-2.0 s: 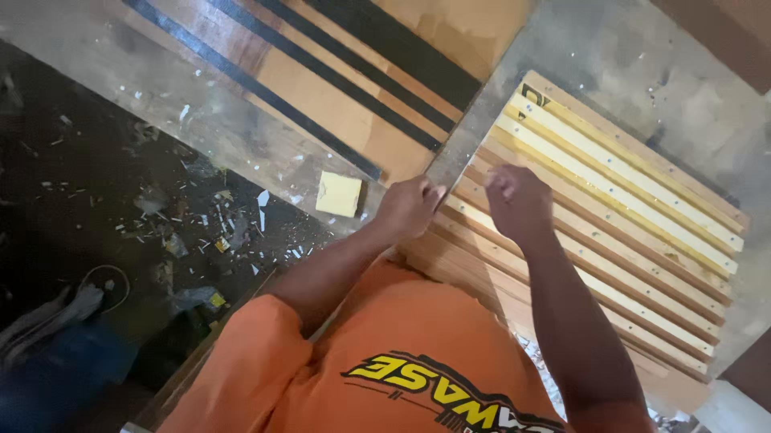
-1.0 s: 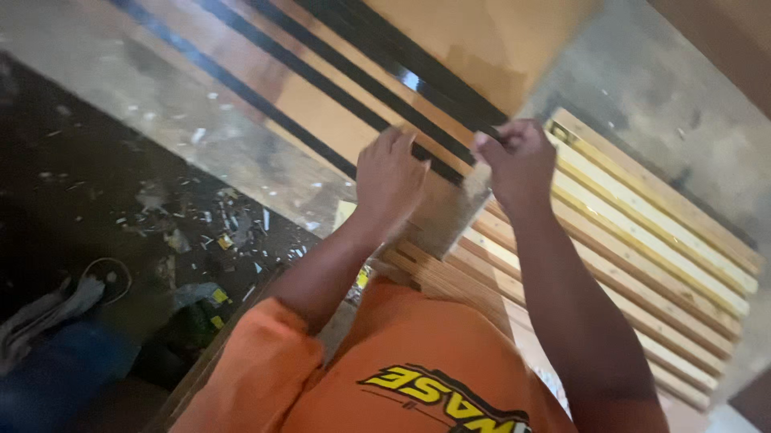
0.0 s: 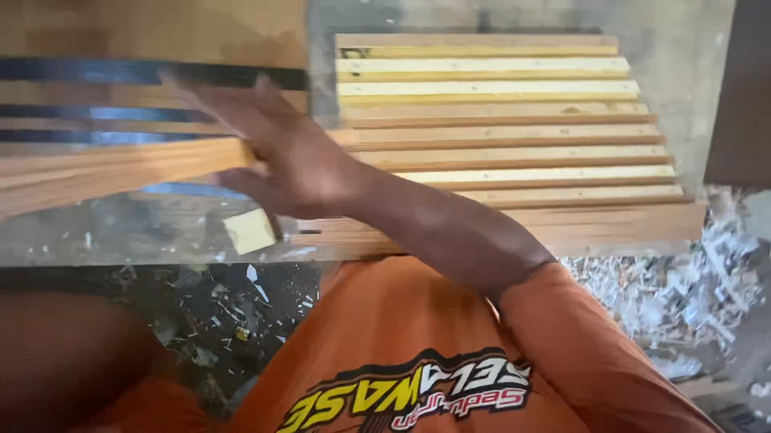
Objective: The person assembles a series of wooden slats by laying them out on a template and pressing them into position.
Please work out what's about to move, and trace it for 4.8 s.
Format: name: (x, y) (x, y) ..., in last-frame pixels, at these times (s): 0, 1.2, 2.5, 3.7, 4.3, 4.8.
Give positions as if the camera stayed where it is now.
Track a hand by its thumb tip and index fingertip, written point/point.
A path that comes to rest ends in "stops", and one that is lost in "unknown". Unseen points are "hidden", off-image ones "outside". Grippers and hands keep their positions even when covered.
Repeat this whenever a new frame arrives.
wood-grain strip with black backing: (84, 174) (504, 114) (504, 115) (518, 108) (521, 112) (507, 110)
left hand: (247, 85)/(244, 60) (344, 114)/(334, 107) (358, 114)/(338, 117) (419, 130)/(406, 115) (448, 139)/(436, 113) (467, 129)/(445, 114)
right hand: (204, 175)/(178, 81) (521, 120)/(512, 106) (521, 125)/(514, 104) (513, 118)/(505, 102) (550, 98)/(556, 98) (590, 100)/(615, 85)

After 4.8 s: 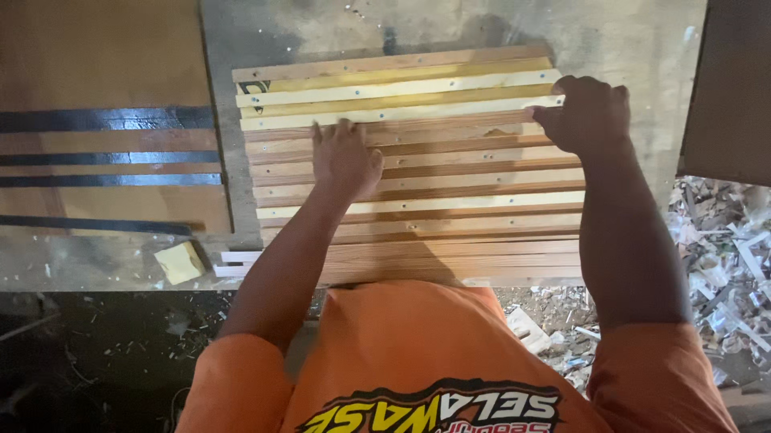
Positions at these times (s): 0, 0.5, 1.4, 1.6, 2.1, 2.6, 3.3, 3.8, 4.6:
wood-grain strip with black backing: (428, 126) (429, 128) (425, 128) (421, 130) (426, 127) (428, 124) (417, 107) (404, 125) (400, 124)
left hand: (381, 151)/(361, 134) (402, 155)/(391, 129) (471, 149)/(462, 124) (476, 160)/(468, 135) (518, 153)/(505, 123) (543, 155)/(526, 121) (491, 133)/(483, 93) (255, 146)/(256, 134) (272, 131)/(261, 138)
right hand: (523, 111)/(556, 90) (532, 115)/(559, 103) (543, 115)/(576, 104) (546, 119)/(579, 101) (564, 121)/(575, 99) (568, 114)/(593, 92) (568, 130)/(581, 94) (538, 128)/(549, 116) (501, 137)/(499, 119)

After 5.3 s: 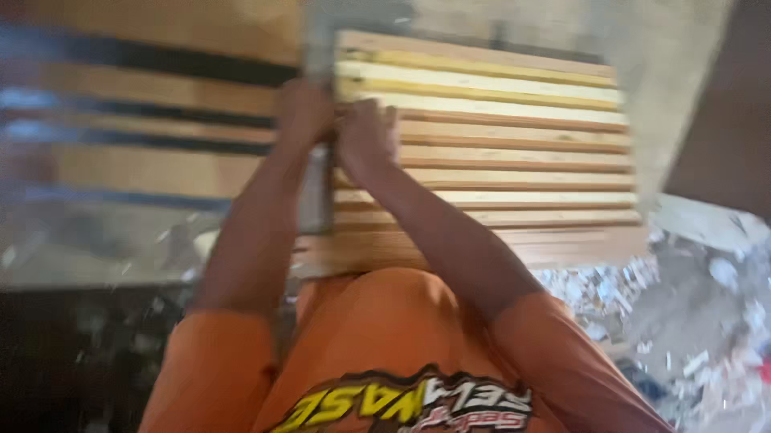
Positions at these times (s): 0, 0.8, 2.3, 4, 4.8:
wood-grain strip with black backing: (482, 119) (449, 121) (480, 123) stops
wood-grain strip with black backing: (151, 65) (151, 65) (93, 65) (282, 246) (532, 111)
left hand: (333, 103)/(322, 107) (308, 114)/(276, 121) (217, 175)/(195, 168) unknown
right hand: (344, 117)/(337, 128) (570, 137)/(567, 130) (303, 73)/(316, 77) (434, 227)/(437, 171) (534, 124)/(525, 103)

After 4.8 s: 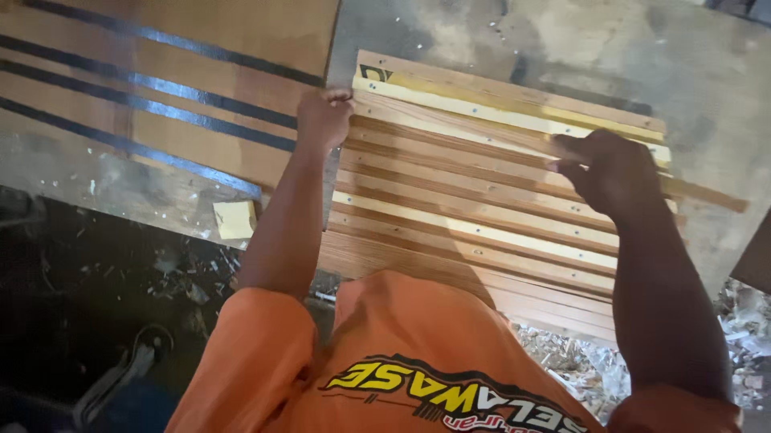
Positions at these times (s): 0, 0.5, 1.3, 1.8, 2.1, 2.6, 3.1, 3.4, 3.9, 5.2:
wood-grain strip with black backing: (530, 142) (528, 135) (536, 134) (534, 133) (525, 132) (534, 136) (529, 135) (528, 134) (529, 133) (511, 133)
left hand: (348, 104)/(355, 97) (360, 99)/(354, 99) (390, 98)/(345, 90) (383, 105)/(354, 102) (383, 106)/(355, 100) (401, 101)/(347, 93) (469, 151)/(465, 122) (475, 154)/(464, 120) (505, 154)/(494, 126) (594, 184)/(575, 153)
right hand: (556, 163)/(555, 141) (553, 149)/(552, 133) (543, 144)/(544, 131) (541, 144)/(542, 130) (539, 144)/(551, 127) (545, 137)/(571, 137) (549, 138)/(573, 143) (556, 136)/(583, 137) (555, 136)/(587, 141) (636, 161)/(677, 148)

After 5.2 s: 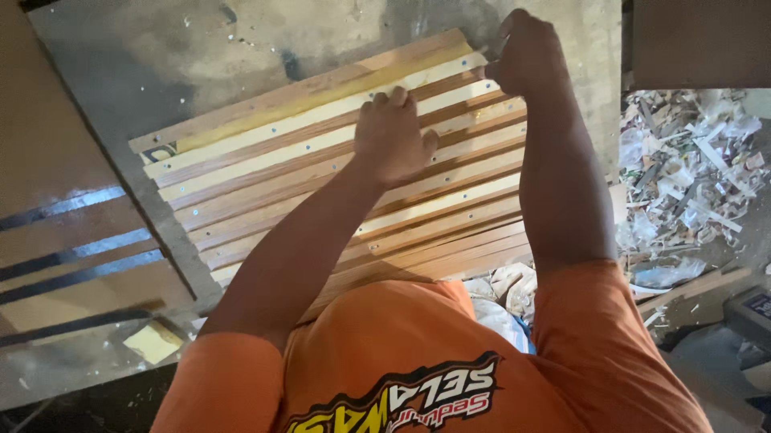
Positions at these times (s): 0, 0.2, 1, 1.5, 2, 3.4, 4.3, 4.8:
wood-grain strip with black backing: (343, 123) (343, 125) (335, 116) (335, 114) (320, 122) (293, 145) (316, 133) (324, 133)
left hand: (436, 132)/(409, 108) (446, 132)/(418, 103) (181, 193)/(163, 184) (199, 183)/(191, 181) (200, 182)/(188, 178) (185, 168)/(196, 179) (179, 190)/(164, 190) (172, 192)/(155, 191)
right hand: (475, 76)/(503, 42) (514, 66)/(520, 48) (480, 89)/(474, 77) (435, 106)/(438, 94) (317, 150)/(314, 131) (168, 203)/(177, 197) (354, 139)/(346, 126) (454, 105)/(441, 90)

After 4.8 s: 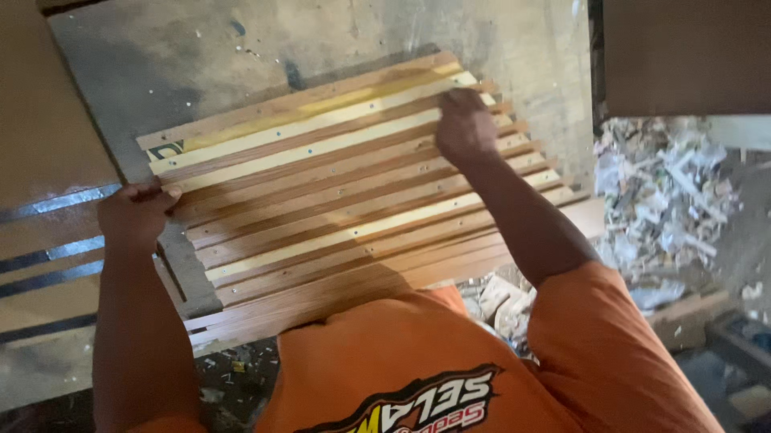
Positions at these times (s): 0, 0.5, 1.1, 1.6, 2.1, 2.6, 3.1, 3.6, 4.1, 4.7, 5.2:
wood-grain strip with black backing: (335, 135) (347, 122) (327, 128) stops
wood-grain strip with black backing: (58, 203) (58, 203) (31, 197) (33, 192) (13, 198) (23, 194) (29, 204) (5, 218) outside outside (61, 304)
left hand: (181, 191)/(163, 189) (213, 170)/(215, 183) (143, 271)/(150, 274) (162, 278)/(171, 282) (170, 273)/(163, 276) (170, 275)/(167, 278) (175, 273)/(174, 278) (171, 274)/(160, 276) (163, 279)/(163, 277) outside outside
right hand: (454, 117)/(443, 103) (427, 122)/(421, 118) (158, 178)/(156, 161) (170, 167)/(176, 159) (159, 173)/(163, 156) (176, 173)/(181, 155) (187, 177)/(190, 184) (158, 197)/(155, 184) (130, 208)/(125, 192) outside (233, 331)/(225, 309)

